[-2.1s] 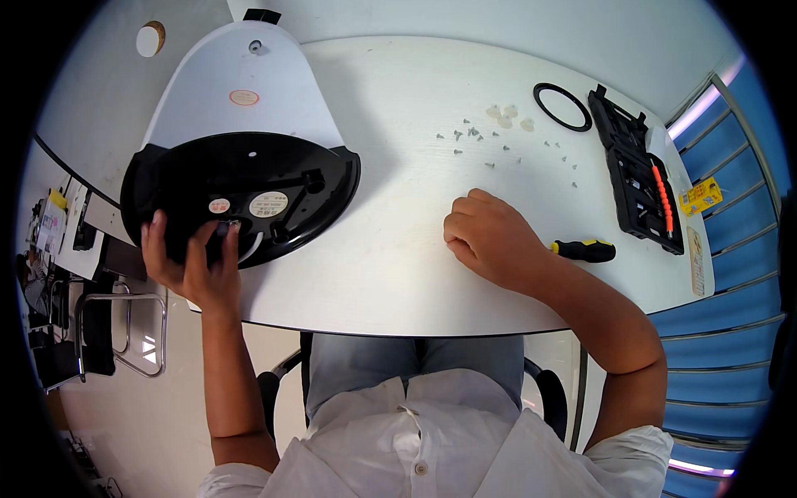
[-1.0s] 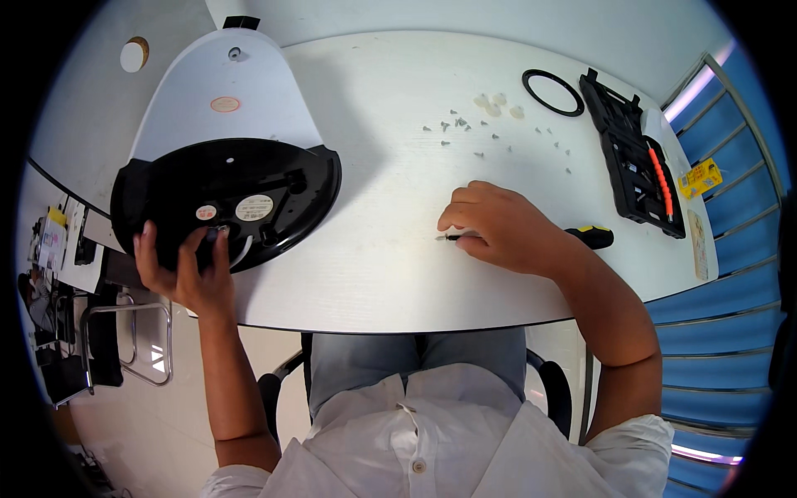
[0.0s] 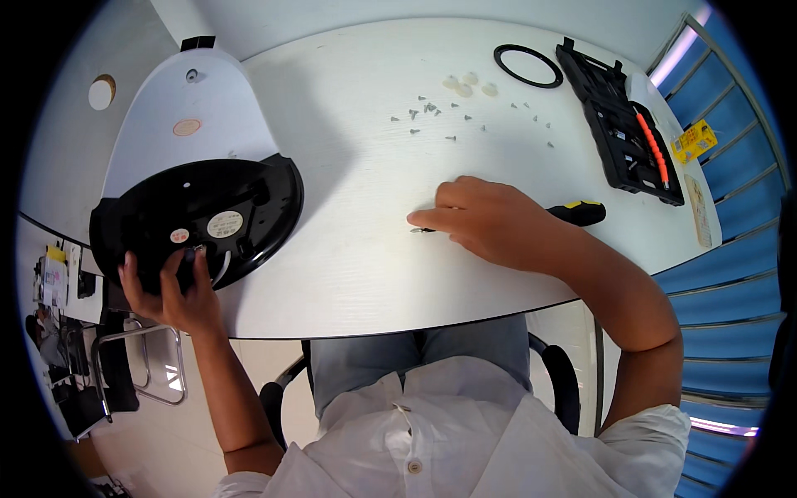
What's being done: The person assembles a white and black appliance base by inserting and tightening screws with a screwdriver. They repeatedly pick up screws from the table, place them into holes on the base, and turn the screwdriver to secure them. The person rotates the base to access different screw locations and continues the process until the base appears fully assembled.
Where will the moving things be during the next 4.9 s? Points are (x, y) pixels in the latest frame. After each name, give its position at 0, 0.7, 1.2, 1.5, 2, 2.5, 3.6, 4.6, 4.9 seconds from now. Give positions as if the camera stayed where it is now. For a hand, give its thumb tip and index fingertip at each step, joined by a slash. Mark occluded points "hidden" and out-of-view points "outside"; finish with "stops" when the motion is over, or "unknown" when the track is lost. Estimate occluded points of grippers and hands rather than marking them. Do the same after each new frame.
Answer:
white and black appliance: (194, 177) (194, 177) (194, 177) (194, 177) (194, 177) (194, 177) (195, 175) (199, 142) (226, 124)
black and yellow screwdriver: (552, 213) (552, 213) (552, 213) (552, 213) (555, 213) (567, 225) (561, 228) (528, 227) (450, 230)
small silver screw: (415, 230) (411, 229) (411, 229) (411, 231) (413, 232) (405, 236) hidden (387, 186) (263, 189)
left hand: (192, 246)/(176, 250) (190, 245)/(177, 249) (189, 245)/(177, 252) (188, 246)/(176, 252) (188, 246)/(176, 252) (190, 245)/(176, 254) (191, 243)/(177, 252) (187, 195)/(170, 187) (214, 178)/(202, 168)
right hand: (457, 231)/(425, 221) (447, 228)/(425, 226) (447, 227)/(426, 227) (446, 229)/(425, 228) (449, 229)/(446, 224) (439, 240)/(418, 231) (427, 233)/(426, 226) (575, 257)/(559, 220) (529, 246)/(484, 237)

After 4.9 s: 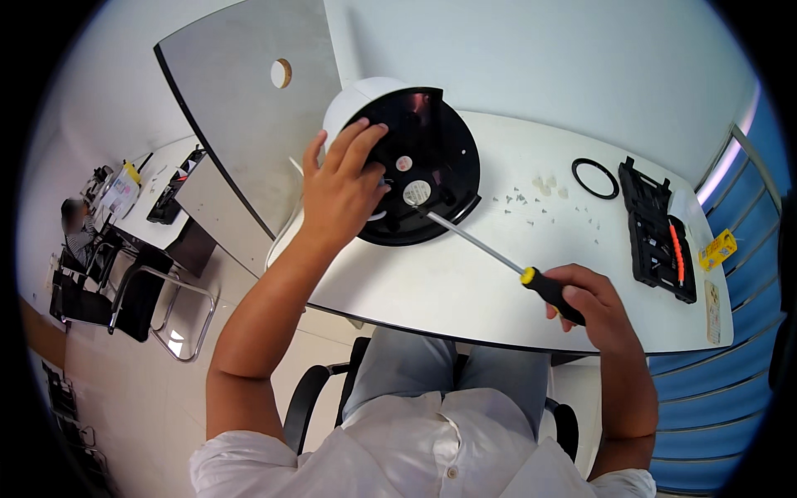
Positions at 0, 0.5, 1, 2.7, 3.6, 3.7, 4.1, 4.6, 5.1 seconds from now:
white and black appliance: (403, 159) (398, 160) (397, 161) (398, 166) (390, 166) (389, 167) (384, 172) (377, 175) (359, 177)
black and yellow screwdriver: (523, 273) (478, 262) (468, 259) (460, 263) (449, 287) (450, 287) (460, 292) (469, 302) (457, 319)
small silver screw: (422, 210) (372, 208) (367, 209) (364, 213) (371, 210) (374, 209) (394, 214) (397, 222) (377, 249)
left hand: (378, 189)/(377, 179) (373, 192)/(371, 182) (372, 195)/(369, 185) (369, 196)/(368, 187) (363, 198)/(359, 188) (361, 201)/(357, 193) (367, 217)/(359, 215) (364, 225)/(353, 220) (374, 253)/(363, 246)
right hand: (567, 290)/(542, 281) (524, 275)/(498, 275) (513, 271)/(488, 273) (506, 274)/(483, 275) (488, 307)/(465, 299) (488, 308)/(464, 300) (497, 313)/(472, 306) (506, 323)/(482, 316) (495, 338)/(471, 332)

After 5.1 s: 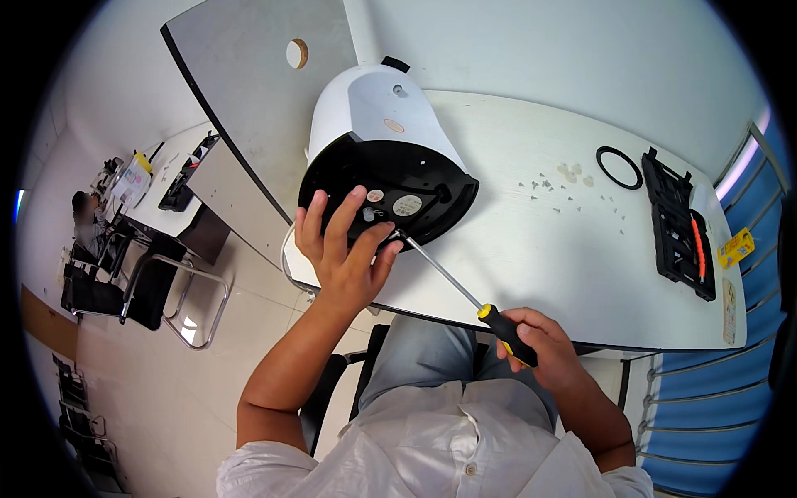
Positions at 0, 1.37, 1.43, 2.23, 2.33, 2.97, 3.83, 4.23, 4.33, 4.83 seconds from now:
white and black appliance: (382, 157) (380, 159) (380, 159) (380, 159) (380, 159) (375, 159) (376, 172) (395, 154) (400, 141) (432, 122)
black and yellow screwdriver: (482, 308) (485, 332) (485, 332) (508, 319) (540, 277) (502, 148) (496, 147) (509, 143) (519, 139) (580, 155)
small silver screw: (400, 233) (384, 265) (384, 265) (455, 136) (463, 123) (501, 57) (518, 52) (526, 50) (528, 50) (617, 65)
left hand: (397, 237)/(386, 230) (374, 258)/(383, 273) (375, 261)/(383, 276) (356, 267)/(343, 247) (334, 247)/(301, 220) (360, 238)/(361, 232) (353, 215)/(346, 208) (354, 170)/(357, 158) (357, 152)/(362, 139) (384, 132)/(382, 128)
right hand: (520, 328)/(496, 321) (525, 348)/(503, 333) (527, 349)/(506, 334) (523, 357)/(524, 326) (530, 330)/(534, 302) (491, 187)/(488, 175) (485, 184)/(482, 175) (493, 179)/(491, 171) (502, 177)/(498, 168) (547, 190)/(544, 179)

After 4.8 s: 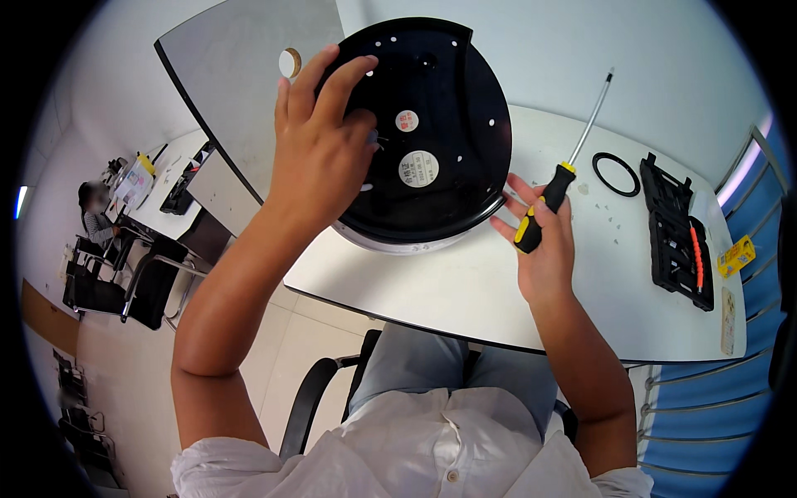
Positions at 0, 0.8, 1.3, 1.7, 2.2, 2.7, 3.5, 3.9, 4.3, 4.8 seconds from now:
white and black appliance: (411, 134) (402, 200) (374, 197) (357, 198) (352, 198) (349, 197) (327, 189) stops
black and yellow screwdriver: (569, 164) (524, 200) (529, 225) (532, 248) (526, 253) stops
small silver screw: (611, 70) (551, 118) (482, 157) (480, 191) (475, 200) stops
left hand: (368, 144)/(365, 140) (367, 241)/(368, 237) (338, 252)/(340, 249) (322, 259)/(318, 256) (321, 264)/(315, 258) (323, 260)/(318, 255) (292, 252)/(286, 245) (294, 253)/(286, 247) stops
right hand: (535, 200)/(532, 189) (505, 232)/(501, 226) (537, 257)/(541, 250) (544, 283)/(552, 259) (453, 296)/(471, 234) (415, 268)/(435, 226) (391, 268)/(413, 222) (390, 258)/(414, 215) stops

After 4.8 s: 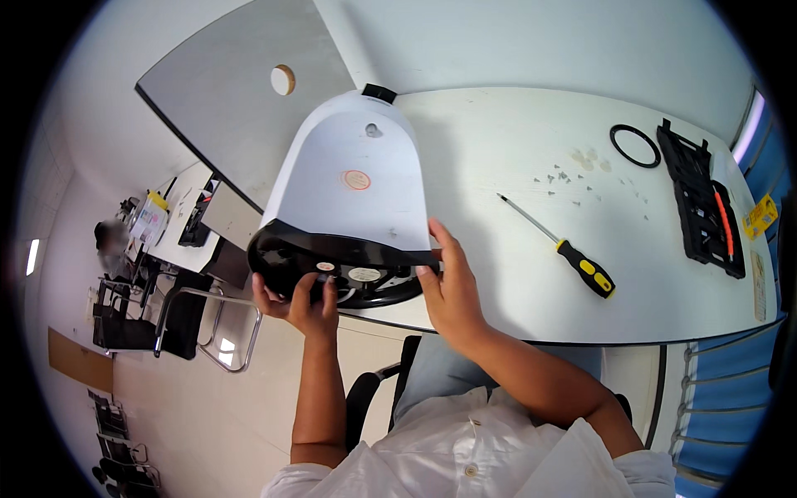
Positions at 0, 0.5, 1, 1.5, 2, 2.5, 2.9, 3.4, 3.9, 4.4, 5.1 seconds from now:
white and black appliance: (345, 204) (342, 205) (362, 167) (380, 177) (376, 166) (375, 169) (371, 173) (379, 177) (374, 178) stops
black and yellow screwdriver: (559, 243) (559, 243) (559, 243) (559, 243) (559, 243) (559, 243) (559, 243) (559, 243) (558, 241) (601, 252) (548, 268)
small silver screw: (498, 193) (498, 193) hidden hidden hidden hidden hidden hidden (496, 193) (521, 181) (368, 154)
left hand: (322, 277)/(313, 275) (318, 271)/(311, 267) (320, 203)/(318, 189) (336, 211)/(335, 198) (325, 197)/(324, 181) (330, 206)/(330, 196) (326, 208)/(324, 194) (332, 208)/(328, 197) (326, 204)/(326, 190) (320, 196)/(317, 186) (329, 189)/(325, 179)
right hand: (419, 269)/(433, 221) (421, 263)/(423, 222) (462, 206)/(466, 175) (468, 217)/(474, 189) (463, 218)/(475, 182) (461, 219)/(476, 183) (458, 222)/(474, 186) (463, 242)/(479, 192) (579, 273)/(586, 237) (624, 297)/(630, 263) (604, 365)/(671, 356)

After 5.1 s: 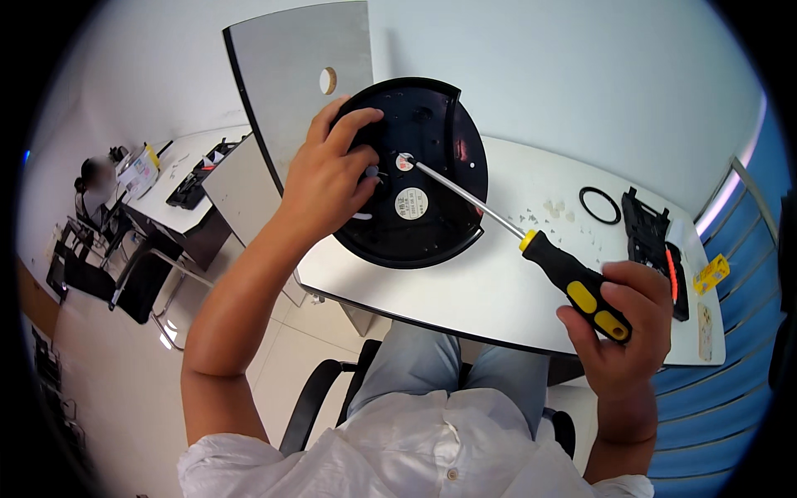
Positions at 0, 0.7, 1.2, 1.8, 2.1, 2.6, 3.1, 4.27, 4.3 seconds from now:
white and black appliance: (403, 173) (347, 161) (354, 166) (365, 165) (363, 165) (354, 166) (360, 166) (372, 175) (373, 175)
black and yellow screwdriver: (524, 237) (488, 194) (486, 132) (475, 119) (467, 122) (479, 194) (383, 207) (389, 217) (392, 220)
small silver screw: (406, 158) (339, 157) (412, 47) (426, 17) (404, 29) (344, 157) (290, 180) (313, 183) (315, 182)
left hand: (365, 176)/(367, 167) (315, 180)/(311, 169) (328, 191)/(321, 182) (328, 196)/(324, 183) (324, 198)/(320, 184) (320, 195)/(316, 182) (332, 194)/(323, 186) (345, 194)/(337, 187) (347, 193)/(339, 186)
right hand: (558, 316)/(603, 289) (570, 247)/(622, 209) (527, 164)/(505, 156) (505, 156)/(474, 153) (509, 154)/(474, 151) (547, 253)/(638, 225) (440, 295)/(494, 294) (448, 295)/(412, 308) (447, 298)/(411, 318)

